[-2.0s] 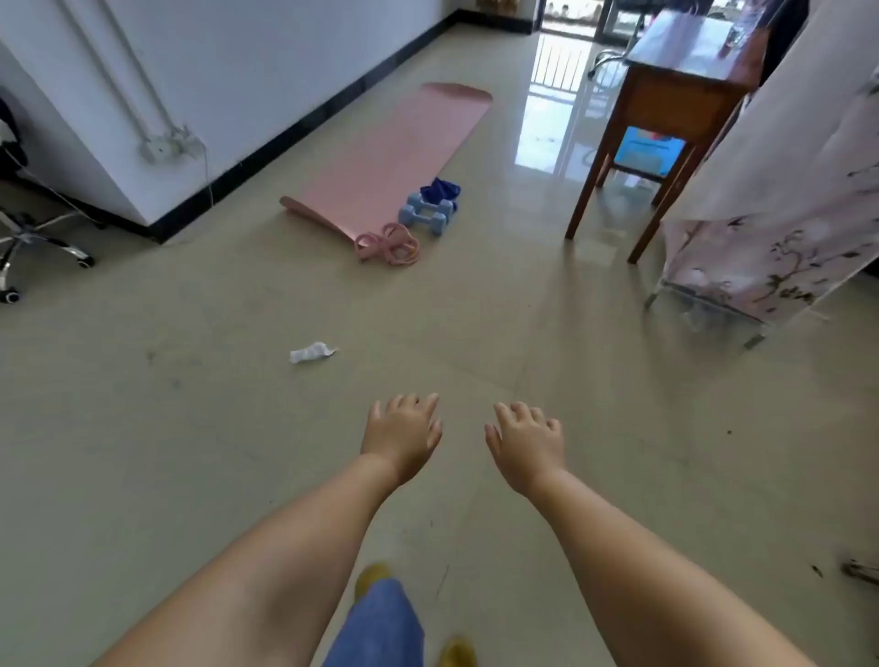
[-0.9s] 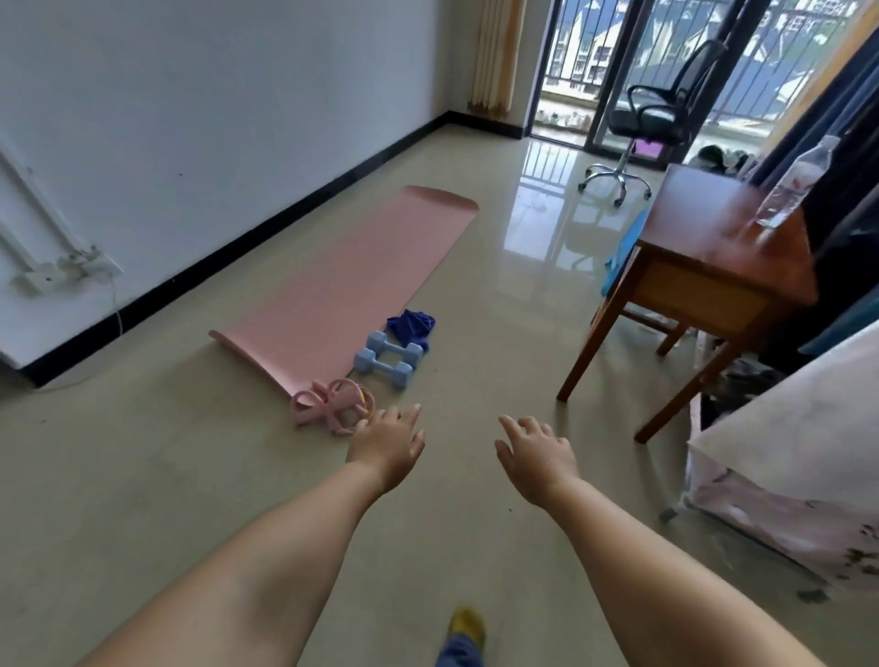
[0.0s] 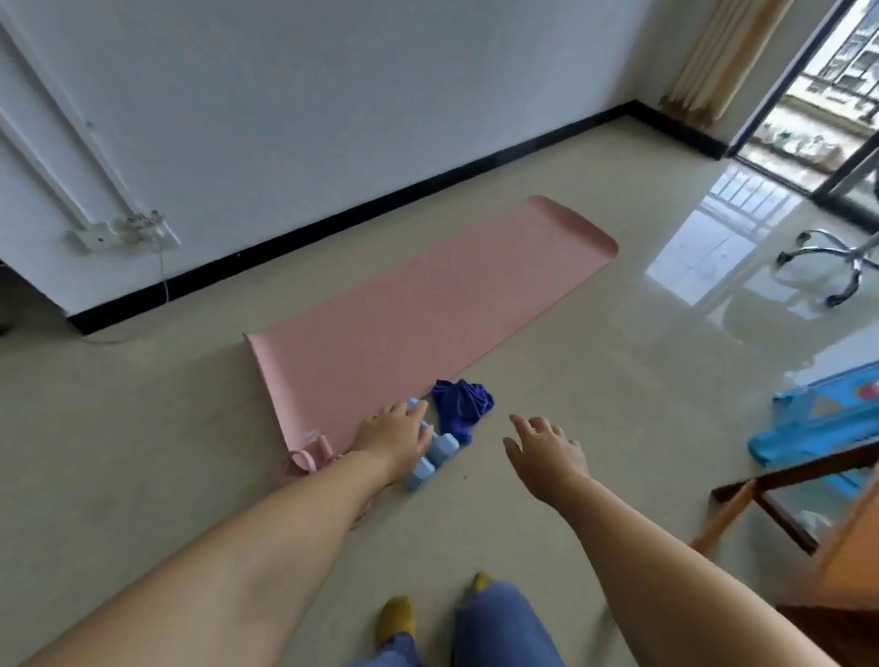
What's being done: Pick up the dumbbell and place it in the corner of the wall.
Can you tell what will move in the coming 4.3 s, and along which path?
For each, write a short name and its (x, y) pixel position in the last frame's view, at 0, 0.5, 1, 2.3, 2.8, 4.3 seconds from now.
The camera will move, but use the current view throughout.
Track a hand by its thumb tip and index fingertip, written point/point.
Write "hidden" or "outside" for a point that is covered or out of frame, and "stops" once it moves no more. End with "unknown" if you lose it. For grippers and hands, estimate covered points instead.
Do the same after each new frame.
light blue dumbbell: (416, 469) (416, 469) (416, 469) (415, 415) (474, 370) (724, 161)
light blue dumbbell: (433, 435) (433, 435) (433, 435) (463, 378) (548, 357) (820, 197)
left hand: (427, 423)/(421, 403) (422, 389)/(405, 389) (416, 437)/(399, 444) (417, 393)/(417, 394) (484, 350)/(484, 351) (742, 158)/(745, 153)
right hand: (507, 433)/(512, 409) (472, 358)/(462, 345) (437, 420)/(437, 415) (446, 371)/(450, 371) (529, 343)/(535, 343) (808, 184)/(809, 184)

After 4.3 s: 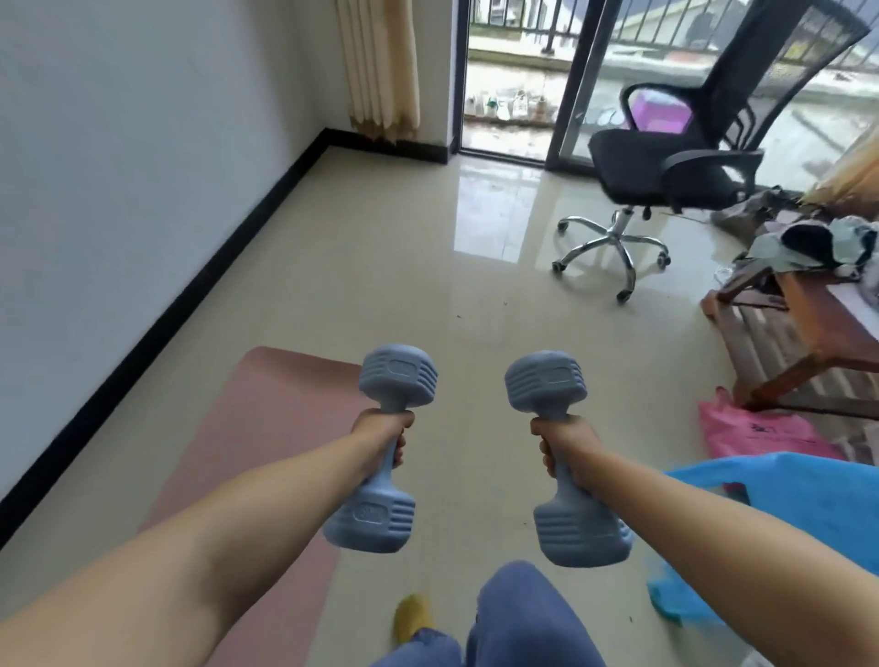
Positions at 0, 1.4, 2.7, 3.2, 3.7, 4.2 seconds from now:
light blue dumbbell: (383, 451) (371, 84) (410, 163) (417, 174) (430, 173) (430, 173)
light blue dumbbell: (564, 458) (450, 75) (431, 155) (433, 163) (426, 144) (426, 144)
left hand: (410, 422)/(407, 425) (380, 87)/(380, 86) (416, 162)/(415, 161) (424, 171)/(422, 172) (414, 152)/(412, 155) (421, 57)/(420, 67)
right hand: (533, 432)/(536, 434) (444, 91)/(445, 90) (431, 164)/(432, 162) (434, 172)/(434, 170) (436, 149)/(443, 155) (436, 66)/(442, 67)

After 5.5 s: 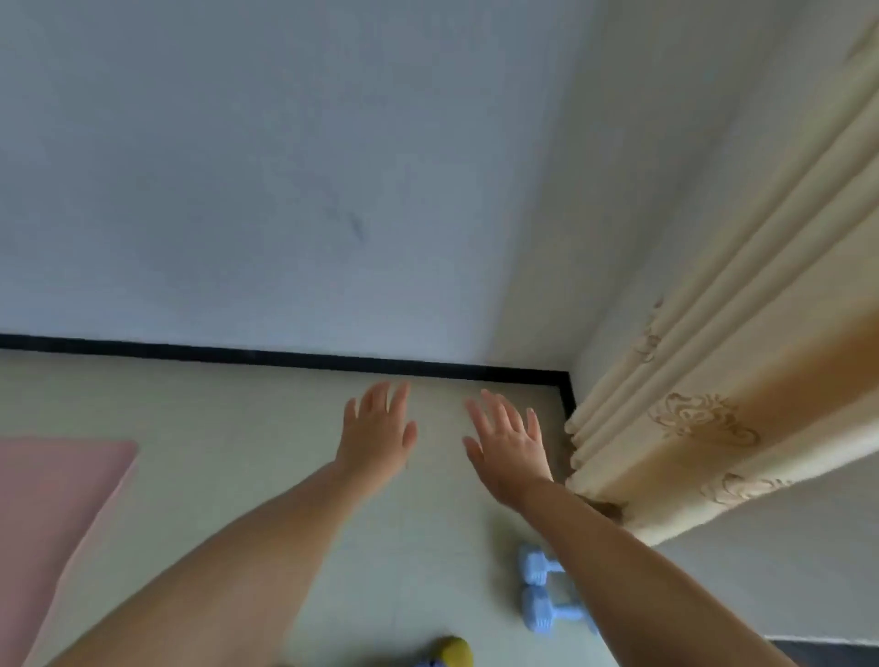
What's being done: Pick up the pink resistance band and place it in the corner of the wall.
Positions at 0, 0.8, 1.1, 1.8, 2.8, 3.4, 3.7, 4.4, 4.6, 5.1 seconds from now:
left hand: (414, 412)/(401, 381) outside outside outside unknown
right hand: (467, 430)/(469, 395) outside outside outside unknown

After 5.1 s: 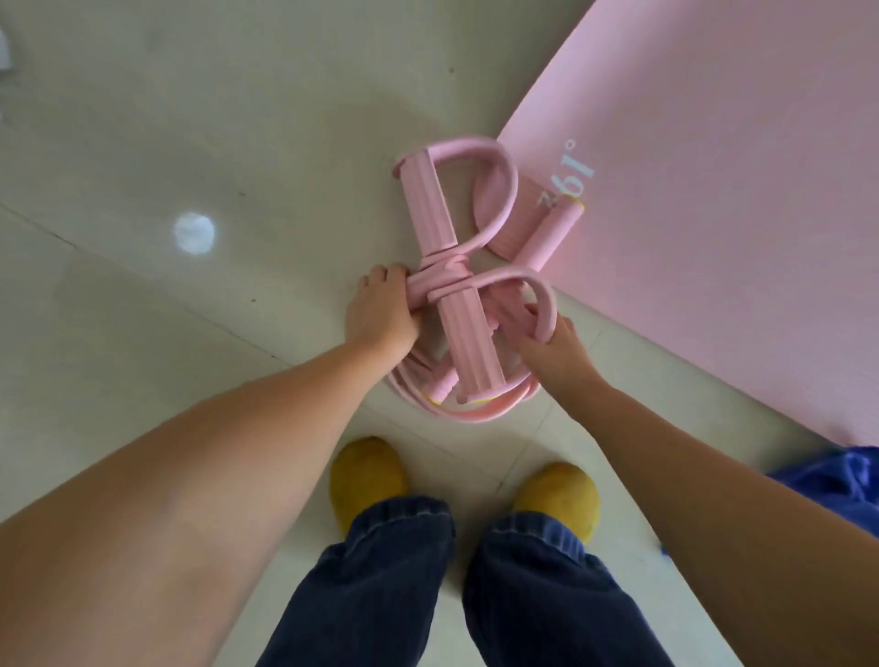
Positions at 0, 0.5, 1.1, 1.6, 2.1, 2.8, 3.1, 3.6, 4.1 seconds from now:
pink resistance band: (464, 289) (506, 302) hidden hidden hidden hidden hidden hidden hidden
left hand: (412, 310)/(402, 281) (410, 321)/(385, 291) unknown
right hand: (506, 331)/(505, 317) (620, 370)/(583, 358) unknown

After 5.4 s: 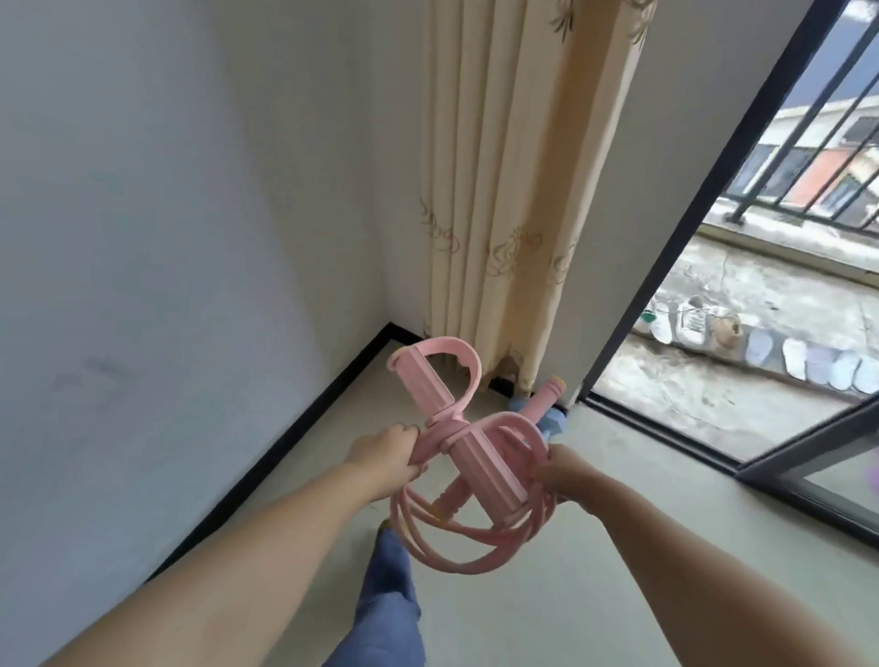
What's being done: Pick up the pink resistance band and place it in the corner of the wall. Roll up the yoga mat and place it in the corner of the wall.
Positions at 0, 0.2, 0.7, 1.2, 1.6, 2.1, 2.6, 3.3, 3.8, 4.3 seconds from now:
pink resistance band: (464, 451) (439, 363) (446, 391) (457, 396) (445, 391) (445, 391) (445, 391) hidden hidden hidden
left hand: (428, 459)/(416, 447) (414, 394)/(404, 387) (425, 416)/(420, 414) (442, 410)/(440, 406) (434, 399)/(427, 394) (395, 304)/(390, 291) (304, 279)/(288, 266) outside unknown
right hand: (530, 471)/(523, 473) (496, 414)/(489, 419) (471, 425)/(467, 426) (479, 414)/(480, 419) (482, 405)/(492, 406) (417, 303)/(425, 293) (345, 256)/(338, 243) (166, 589)/(110, 613) outside unknown

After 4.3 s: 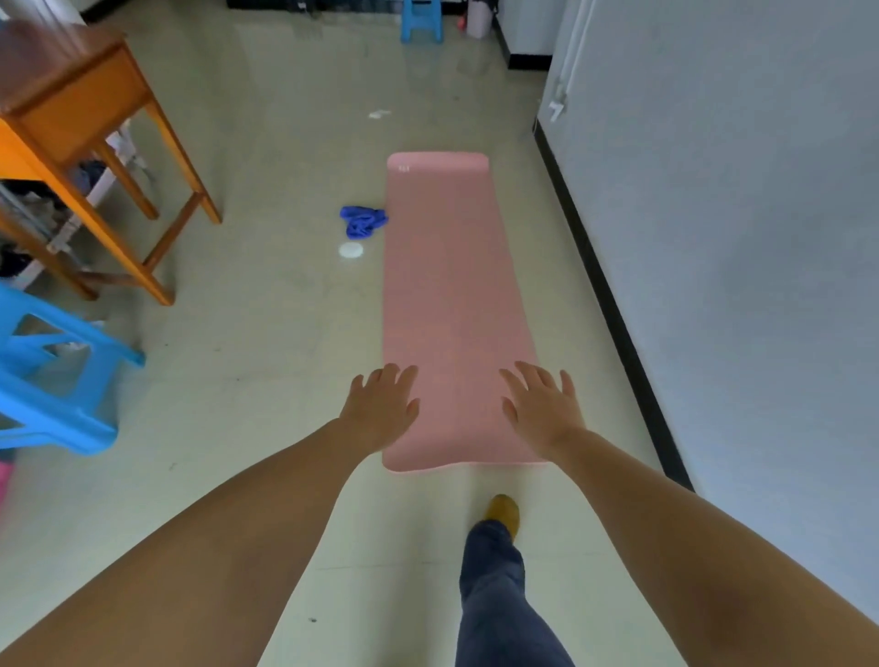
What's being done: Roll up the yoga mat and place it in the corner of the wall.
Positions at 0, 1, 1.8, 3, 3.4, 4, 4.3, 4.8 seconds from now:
pink yoga mat: (453, 296) (453, 296) (457, 380) (458, 365) (458, 358) (459, 355) (456, 345) (456, 342)
left hand: (415, 393)/(412, 360) (452, 471)/(456, 454) (445, 452)/(446, 452) (443, 430)/(449, 419) (446, 420)/(444, 415) (450, 418)/(461, 396) (450, 404)/(459, 390) (429, 401)/(439, 384)
right hand: (504, 394)/(502, 363) (472, 481)/(462, 458) (468, 465)/(458, 450) (478, 433)/(472, 417) (476, 419)/(477, 418) (473, 406)/(479, 404) (476, 413)/(477, 392) (480, 401)/(475, 386)

